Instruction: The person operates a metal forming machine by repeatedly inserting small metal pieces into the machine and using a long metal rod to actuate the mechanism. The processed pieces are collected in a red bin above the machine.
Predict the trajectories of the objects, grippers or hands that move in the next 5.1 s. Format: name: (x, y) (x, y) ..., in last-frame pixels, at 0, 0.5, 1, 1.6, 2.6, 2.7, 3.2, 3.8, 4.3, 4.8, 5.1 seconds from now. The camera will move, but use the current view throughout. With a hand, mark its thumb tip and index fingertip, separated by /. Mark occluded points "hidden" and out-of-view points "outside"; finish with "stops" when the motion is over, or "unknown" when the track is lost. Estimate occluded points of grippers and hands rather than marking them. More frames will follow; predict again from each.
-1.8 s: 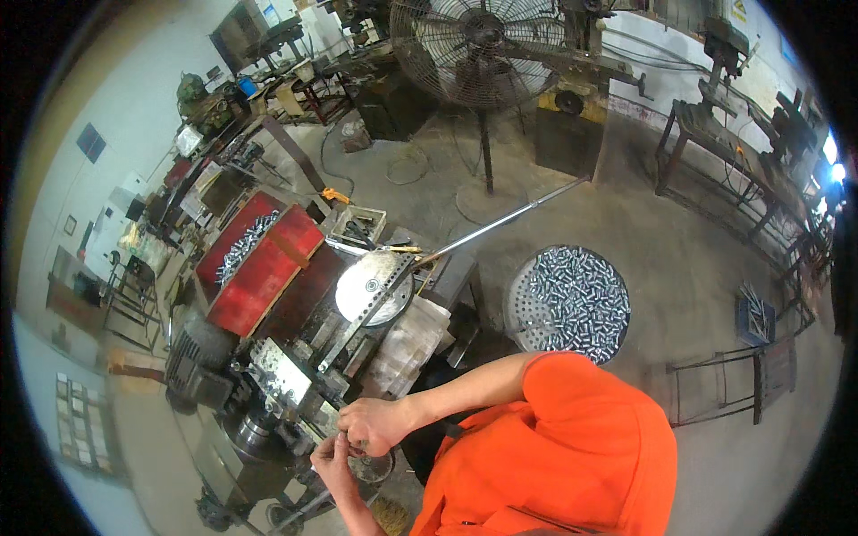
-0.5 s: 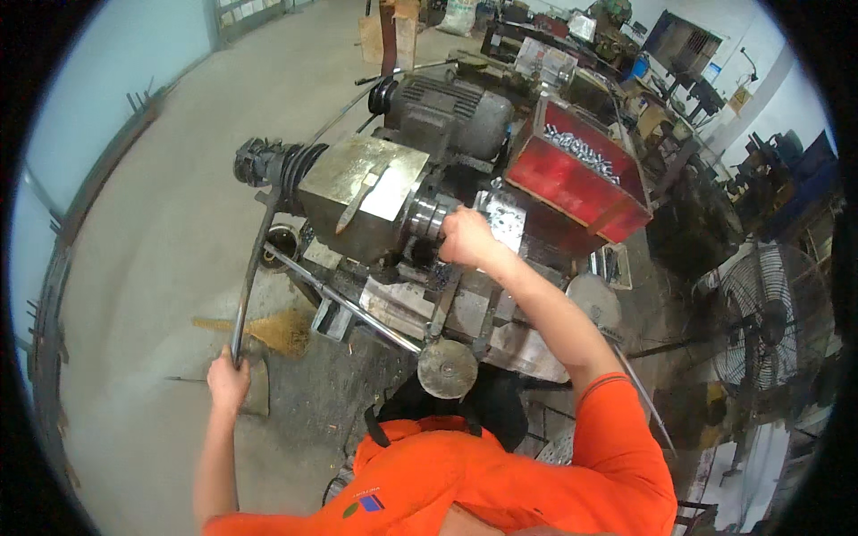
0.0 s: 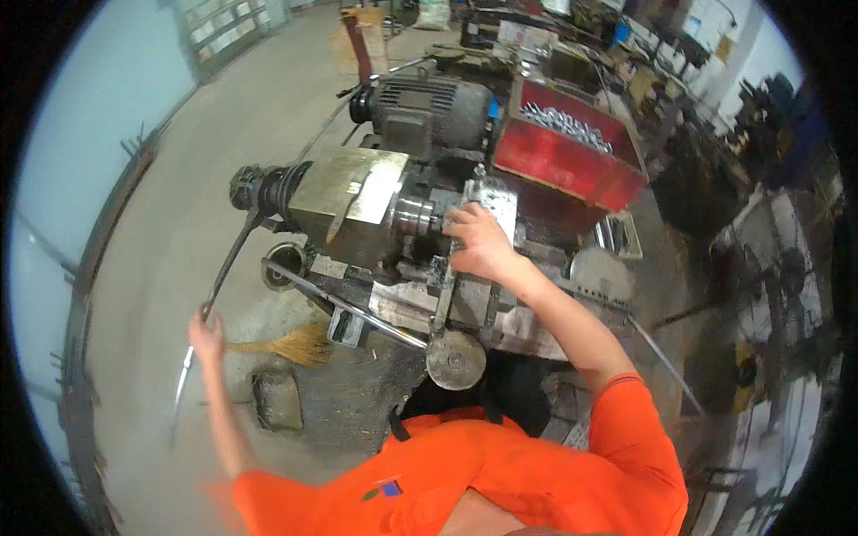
long curved metal clamping lever: (212, 301) (228, 322) (228, 322) (228, 322) (228, 322) (228, 322) (228, 322) (227, 331) (244, 317) (249, 313) (272, 277)
steel feed lever with large disc: (664, 359) (664, 359) (645, 373) (596, 394) (671, 363) stops
metal tool block carriage: (493, 209) (493, 209) (480, 224) (489, 223) stops
small shiny metal piece: (446, 221) (432, 224) (432, 224) (432, 224) (432, 224) (432, 224) (432, 224) (443, 218) (422, 220) hidden hidden
left hand: (208, 316)/(200, 307) (319, 328)/(322, 322) (303, 276)/(307, 285) (305, 277)/(304, 279) (340, 325)/(326, 321) (344, 324)/(333, 333) (346, 341)/(333, 339) (219, 329)/(212, 331) (240, 333)/(237, 347) (254, 333)/(243, 338) (270, 300)/(265, 289)
right hand: (460, 254)/(450, 233) (633, 343)/(635, 323) (651, 401)/(657, 399) (581, 438)/(580, 428) (581, 404)/(592, 385) (577, 404)/(585, 388) (593, 337)/(596, 316) (441, 236)/(445, 227) (429, 242)/(431, 231) (584, 156)/(585, 134) (639, 229)/(638, 202)

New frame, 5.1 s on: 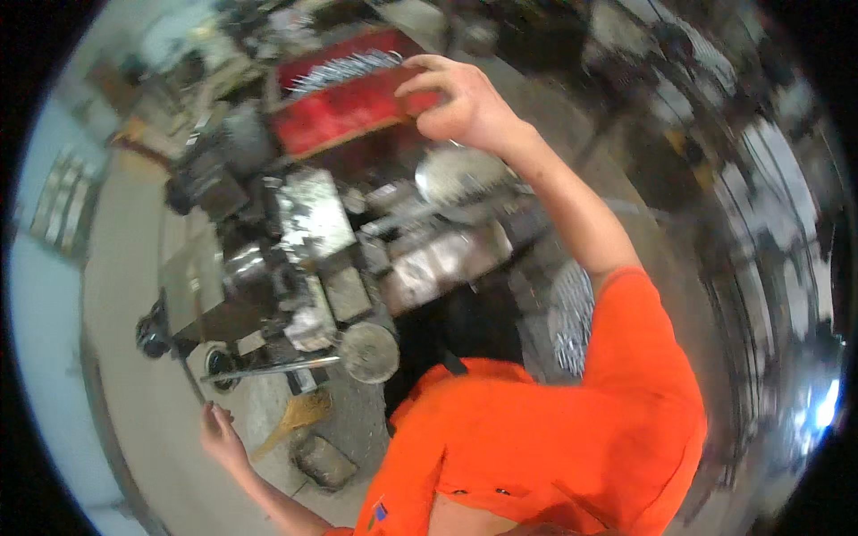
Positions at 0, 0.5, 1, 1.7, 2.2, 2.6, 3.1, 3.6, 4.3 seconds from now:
long curved metal clamping lever: (200, 394) (212, 408) (212, 408) (212, 408) (212, 408) (212, 408) (212, 408) (212, 408) (243, 450)
small shiny metal piece: hidden hidden (583, 275) (425, 286) (388, 297) (363, 302) (314, 300) (314, 288) (281, 241)
left hand: (218, 408)/(211, 401) (283, 340)/(283, 339) (282, 342)/(281, 342) (407, 295)/(404, 277) (386, 304)/(382, 285) (354, 296)/(359, 272) (295, 311)/(299, 288) (232, 461)/(222, 460) (264, 450)/(265, 450)
right hand: (429, 116)/(407, 93) (589, 293)/(594, 287) (576, 292)/(580, 286) (447, 320)/(439, 305) (416, 337)/(412, 323) (404, 325)/(375, 315) (358, 318)/(325, 308) (356, 299)/(324, 299) (294, 246)/(289, 246)

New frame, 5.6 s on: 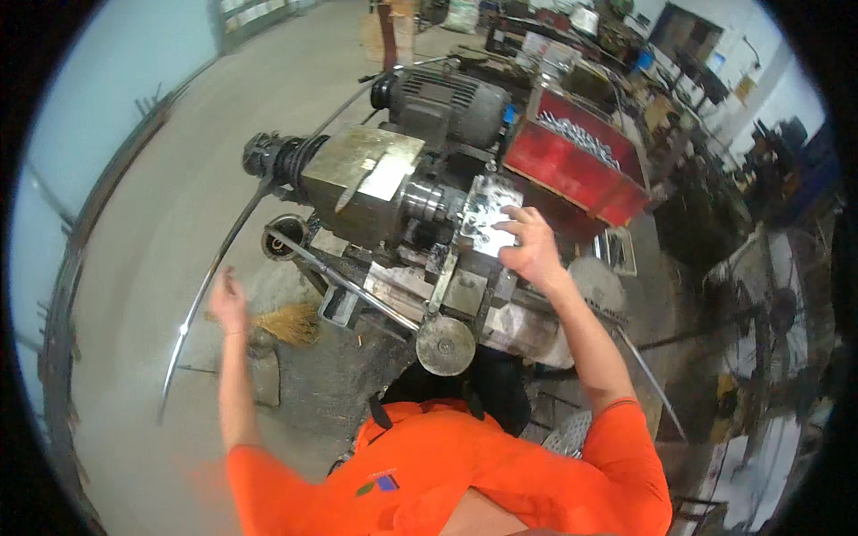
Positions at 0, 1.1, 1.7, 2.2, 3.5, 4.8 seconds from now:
long curved metal clamping lever: (208, 281) (208, 281) (208, 281) (208, 281) (208, 281) (247, 285)
steel feed lever with large disc: (653, 379) (599, 402) (577, 402) (645, 384) (647, 393) (647, 393)
metal tool block carriage: (491, 216) (464, 217) (468, 213) (464, 220) (488, 215) (488, 215)
small shiny metal piece: (453, 208) (453, 208) (453, 208) (453, 208) (453, 208) (551, 159)
left hand: (237, 280)/(229, 268) (307, 249)/(303, 249) (307, 249)/(302, 246) (314, 253)/(312, 256) (283, 277)/(275, 267) (253, 306)/(237, 312)
right hand: (507, 249)/(499, 226) (588, 442)/(596, 439) (552, 444)/(553, 440) (648, 397)/(657, 391) (488, 236)/(484, 216) (545, 181)/(544, 171)

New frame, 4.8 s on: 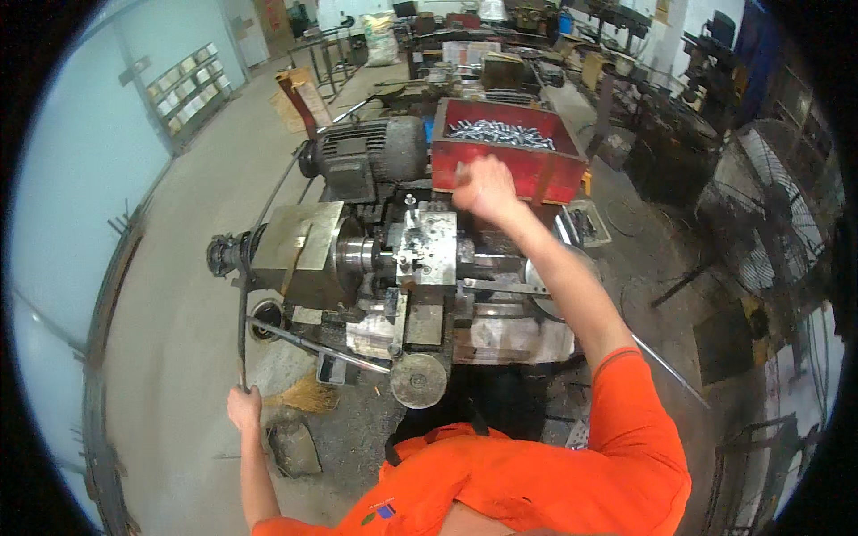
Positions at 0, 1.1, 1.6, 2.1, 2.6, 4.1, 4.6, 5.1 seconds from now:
long curved metal clamping lever: (241, 368) (252, 369) (252, 369) (252, 369) (252, 369) (252, 369) (234, 387) (196, 370)
small shiny metal piece: hidden hidden hidden hidden (515, 368) (395, 252) stops
left hand: (254, 385)/(243, 394) (356, 330)/(352, 331) (361, 333)/(356, 332) (366, 327)/(362, 327) (416, 335)/(422, 328) (235, 410)/(225, 402) (255, 415)/(249, 422) (195, 395)/(192, 391)
right hand: (464, 194)/(461, 185) (609, 425)/(613, 422) (599, 421)/(605, 416) (601, 410)/(609, 405) (527, 379)/(519, 370) (397, 267)/(403, 256) (399, 267)/(398, 263) (401, 274)/(393, 263)

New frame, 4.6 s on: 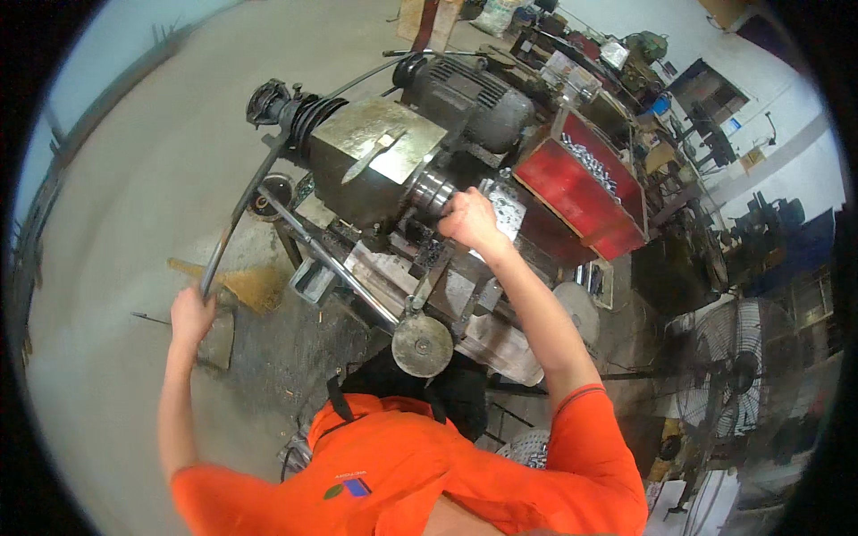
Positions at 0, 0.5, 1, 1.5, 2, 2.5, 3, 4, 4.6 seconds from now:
long curved metal clamping lever: (214, 261) (170, 215) (204, 235) (204, 235) (204, 235) (204, 235) (204, 235) (204, 235) (184, 254)
steel feed lever with large disc: (602, 421) (602, 421) (602, 421) (584, 424) (530, 429) (550, 429) (607, 415) (614, 420) (614, 420)
metal tool block carriage: (501, 214) (501, 214) (501, 214) (473, 221) (478, 220) (468, 215) (475, 221) (496, 224) (496, 224)
left hand: (209, 296)/(198, 300) (148, 240)/(146, 234) (296, 284)/(293, 273) (277, 233)/(273, 231) (294, 218)/(294, 223) (288, 219)/(286, 225) (285, 221)/(289, 231) (301, 285)/(295, 279) (189, 243)/(184, 262)
right hand: (451, 224)/(449, 218) (454, 232)/(449, 217) (571, 362)/(574, 343) (585, 449)/(594, 446) (502, 471)/(502, 459) (534, 467)/(543, 457) (589, 420)/(616, 410) (548, 322)/(554, 301) (446, 216)/(452, 207)

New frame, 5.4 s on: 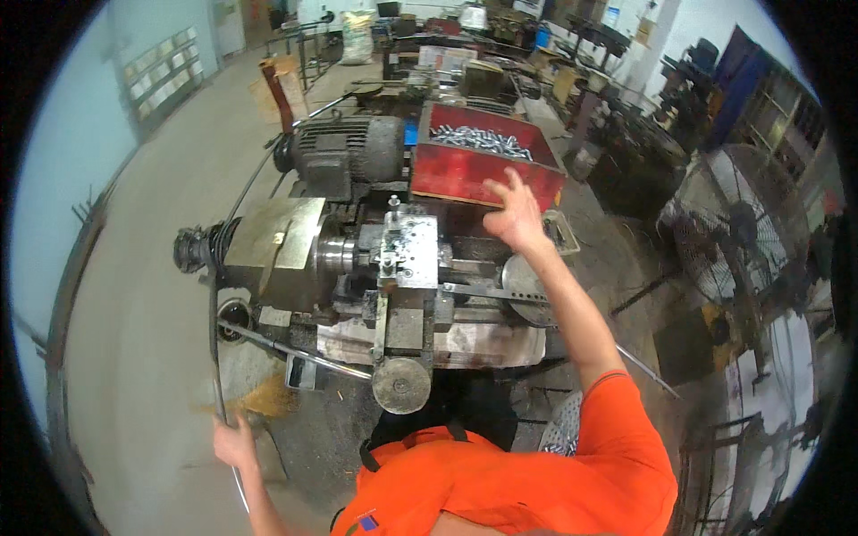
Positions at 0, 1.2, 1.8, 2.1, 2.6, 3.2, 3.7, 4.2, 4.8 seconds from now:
long curved metal clamping lever: (217, 382) (266, 396) (266, 396) (266, 396) (266, 396) (216, 402) (172, 382) (182, 380) (182, 380)
steel feed lever with large disc: (637, 362) (637, 362) (637, 362) (637, 362) (637, 362) (637, 362) (637, 362) (637, 362) (619, 361)
small shiny metal piece: hidden hidden (510, 375) (444, 356) (400, 329) (366, 252) (383, 252) (366, 256) (366, 256)
left hand: (234, 413)/(216, 418) (331, 335)/(328, 330) (399, 329)/(406, 324) (440, 344)/(449, 361) (390, 342)/(386, 340) (240, 433)/(230, 437) (163, 412)/(160, 410) (288, 382)/(276, 376) (255, 341)/(257, 345)
right hand: (495, 216)/(491, 182) (558, 416)/(565, 416) (524, 384)/(517, 375) (454, 375)/(444, 367) (424, 354)/(408, 338) (373, 273)/(366, 265) (380, 270)/(378, 264) (492, 294)/(485, 273) (629, 383)/(637, 379)

